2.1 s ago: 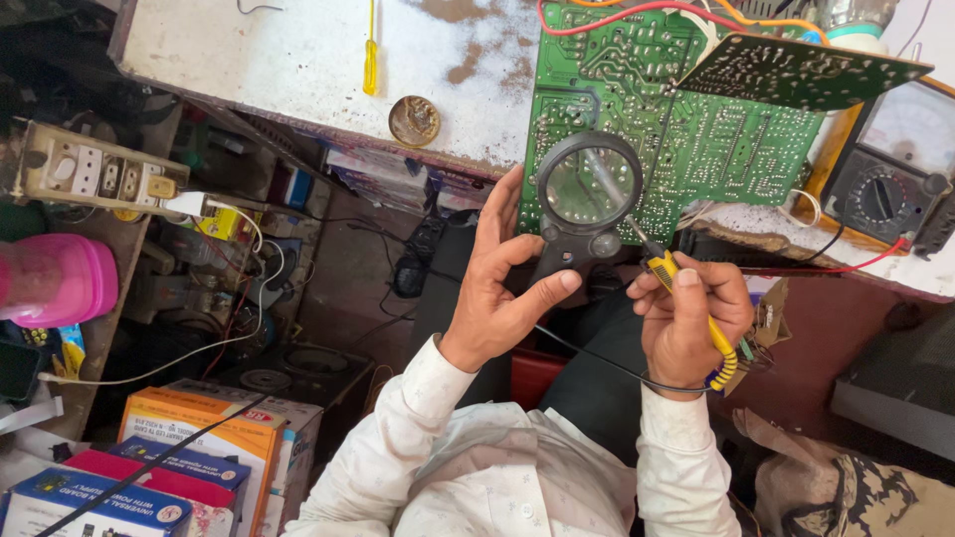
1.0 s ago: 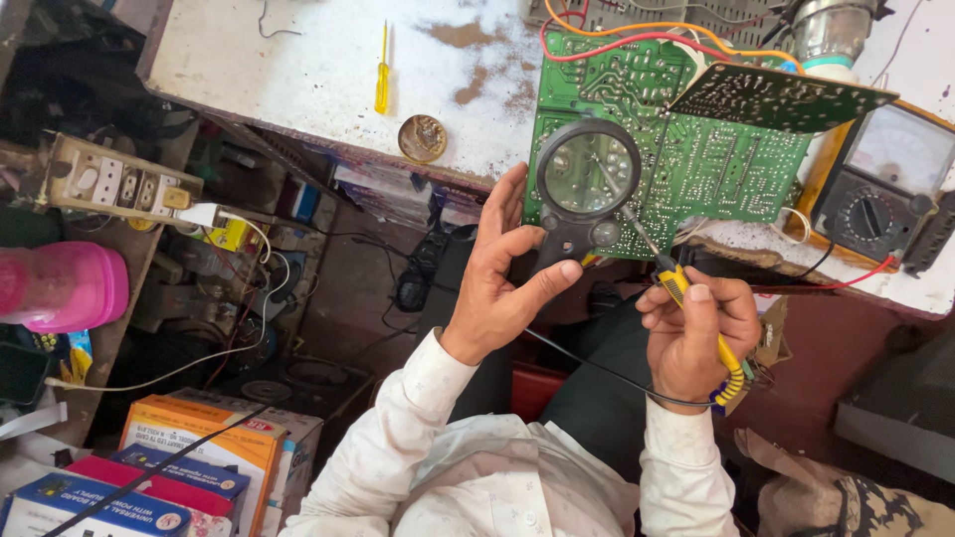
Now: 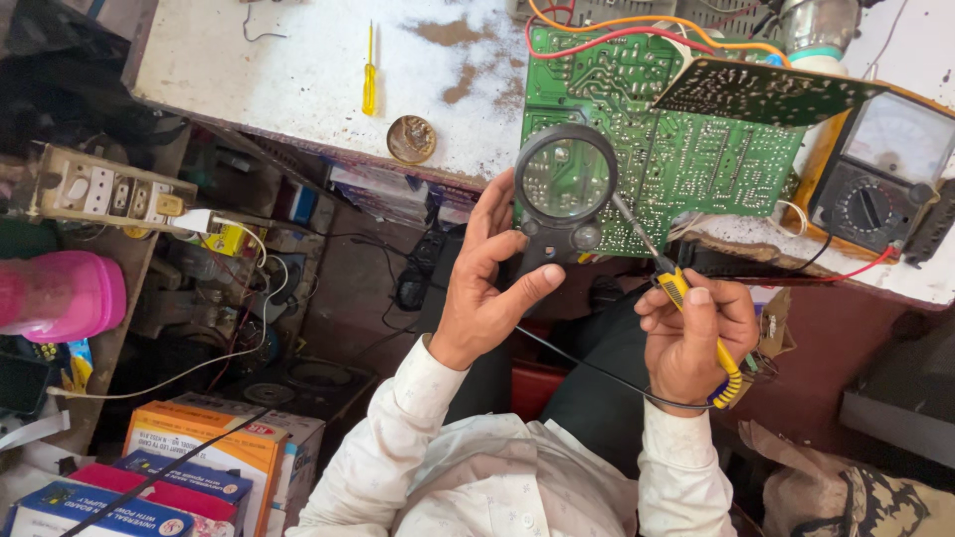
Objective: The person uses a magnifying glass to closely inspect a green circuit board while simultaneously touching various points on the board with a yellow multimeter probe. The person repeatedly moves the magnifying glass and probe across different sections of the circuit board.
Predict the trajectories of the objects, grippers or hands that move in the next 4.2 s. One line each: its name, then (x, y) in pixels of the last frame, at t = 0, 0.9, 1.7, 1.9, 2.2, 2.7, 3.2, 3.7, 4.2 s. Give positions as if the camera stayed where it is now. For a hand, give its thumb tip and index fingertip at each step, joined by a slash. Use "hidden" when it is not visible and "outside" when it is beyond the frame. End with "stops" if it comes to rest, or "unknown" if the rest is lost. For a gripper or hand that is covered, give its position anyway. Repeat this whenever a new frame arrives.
black magnifying glass: (561, 206) (622, 216) (622, 223) (622, 223) (621, 224) (620, 223) (596, 224) (561, 227) (507, 254)
yellow soldering iron: (670, 280) (743, 301) (699, 276) (699, 275) (699, 275) (720, 287) (785, 338) (793, 345) (565, 281)
left hand: (559, 274)/(539, 258) (608, 283)/(593, 260) (605, 291)/(588, 263) (605, 291)/(588, 261) (604, 291)/(587, 261) (604, 291)/(590, 261) (590, 291)/(587, 266) (561, 290)/(565, 268) (508, 304)/(514, 298)
right hand: (702, 291)/(694, 280) (768, 316)/(749, 312) (716, 286)/(709, 273) (717, 284)/(708, 273) (716, 283)/(708, 274) (740, 297)/(728, 290) (798, 359)/(781, 339) (800, 359)/(790, 344) (593, 305)/(600, 287)

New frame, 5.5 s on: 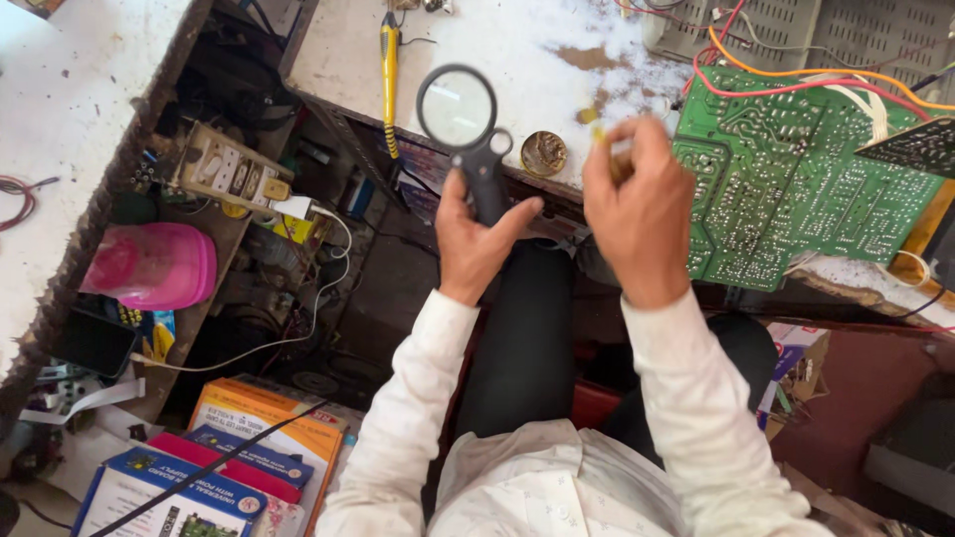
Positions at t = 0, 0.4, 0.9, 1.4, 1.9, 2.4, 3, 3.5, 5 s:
black magnifying glass: (470, 134) (495, 111) (493, 115) (484, 116) (480, 116) (481, 117) (479, 120) (475, 118) (472, 114)
small yellow screwdriver: (601, 142) (575, 179) (618, 211) (772, 251) (775, 251) (785, 248) (779, 246) (783, 250) (770, 258)
small round flux tin: (543, 154) (539, 153) (535, 156) (530, 154) (527, 152) stops
left hand: (536, 200)/(497, 166) (544, 170)/(507, 156) (540, 173)/(509, 155) (536, 175)/(507, 143) (531, 176)/(504, 145) stops
right hand: (601, 147)/(613, 147) (579, 172)/(580, 176) (634, 203)/(613, 221) (757, 271)/(741, 263) (741, 268)/(740, 256) (748, 266)/(748, 254) (741, 264)/(743, 253) (741, 267)/(745, 253) (718, 268)/(734, 258)

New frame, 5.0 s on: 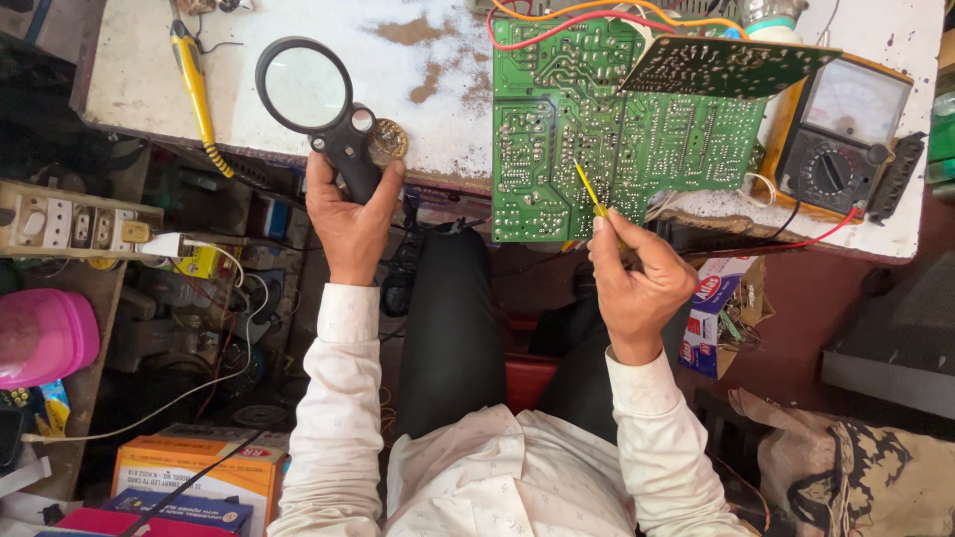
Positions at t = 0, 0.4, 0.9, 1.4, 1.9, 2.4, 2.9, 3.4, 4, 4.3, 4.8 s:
black magnifying glass: (324, 115) (324, 115) (327, 118) (327, 118) (324, 118) (356, 152) (399, 170) (363, 158) (358, 158) (351, 162) (348, 162)
small yellow screwdriver: (598, 207) (600, 206) (602, 194) (600, 188) (602, 194) (517, 217) (505, 216) (603, 205) (592, 202) (611, 200) (600, 209)
small round flux tin: (385, 142) (386, 142) (387, 144) (387, 143) (384, 145) (422, 183) (456, 194) (431, 187) (429, 187) stops
left hand: (398, 164)/(361, 140) (398, 164)/(362, 141) (398, 165)/(362, 144) (399, 165)/(363, 144) (398, 166)/(359, 141) (447, 201)/(395, 164) (474, 218)/(426, 182) (448, 209)/(396, 172) (443, 209)/(395, 175) stops
right hand: (600, 222)/(612, 209) (605, 223)/(611, 209) (620, 203)/(607, 208) (614, 203)/(604, 201) (613, 208)/(607, 202) (526, 225)/(536, 210) (512, 227)/(523, 210) (611, 218)/(613, 210) (600, 212)/(600, 204) (616, 213)/(618, 206) (603, 220)/(615, 211)

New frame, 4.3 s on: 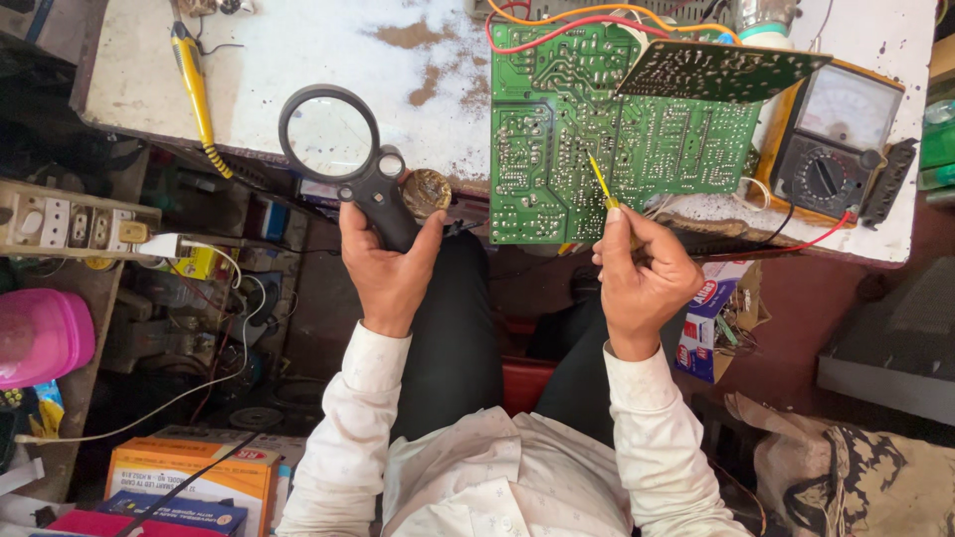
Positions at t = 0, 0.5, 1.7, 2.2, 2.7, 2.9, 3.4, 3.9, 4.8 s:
black magnifying glass: (351, 164) (347, 163) (277, 99) (125, 107) (95, 138) (129, 258) (422, 331) (582, 187) (599, 198)
yellow soldering iron: (184, 52) (184, 52) (184, 52) (184, 52) (224, 80) (271, 151) (535, 266) (790, 286) (684, 247)
small yellow screwdriver: (610, 201) (600, 210) (512, 203) (426, 94) (451, 94) stops
small round flux tin: (425, 192) (422, 192) (358, 130) (352, 124) stops
left hand: (439, 213)/(392, 175) (437, 212)/(390, 178) (374, 145)/(327, 122) (247, 137)/(174, 141) (241, 159)/(168, 147) (289, 245)/(202, 238) (536, 378)/(483, 332) (574, 248)/(550, 237) (586, 258)/(569, 244)
right hand: (615, 215)/(617, 207) (602, 221)/(614, 213) (516, 216)/(524, 198) (420, 129)/(423, 124) (379, 191)/(372, 166) (350, 234)/(338, 174) (507, 305)/(530, 264) (851, 323)/(802, 296) (707, 259)/(700, 238)

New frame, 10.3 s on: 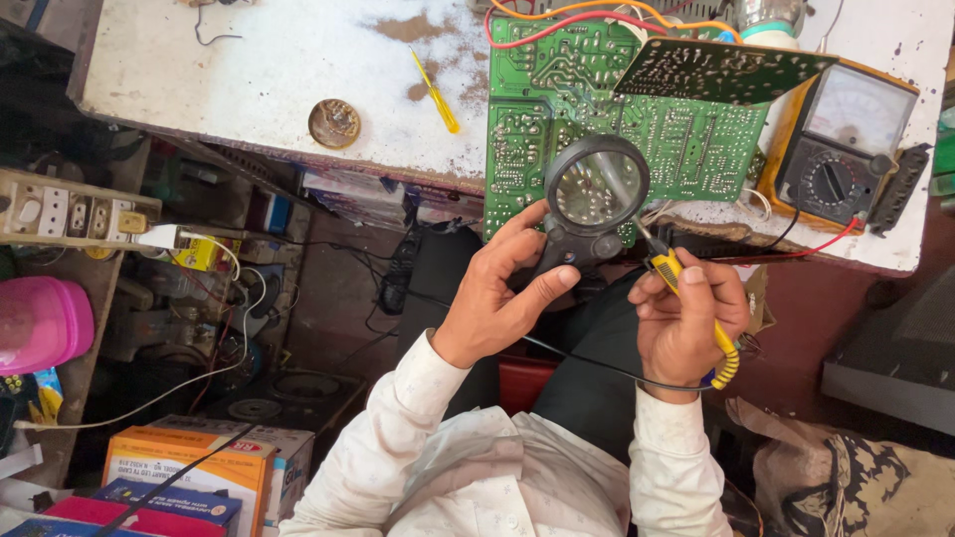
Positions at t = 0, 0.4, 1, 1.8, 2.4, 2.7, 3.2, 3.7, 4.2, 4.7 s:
yellow soldering iron: (666, 264) (667, 265) (668, 265) (668, 265) (666, 268) (666, 269) (648, 278) stops
right hand: (695, 272)/(683, 262) (696, 272)/(684, 261) (697, 272)/(685, 260) (697, 271)/(684, 259) (697, 277)/(683, 267) (695, 277)/(682, 269) (659, 293)/(663, 275) stops

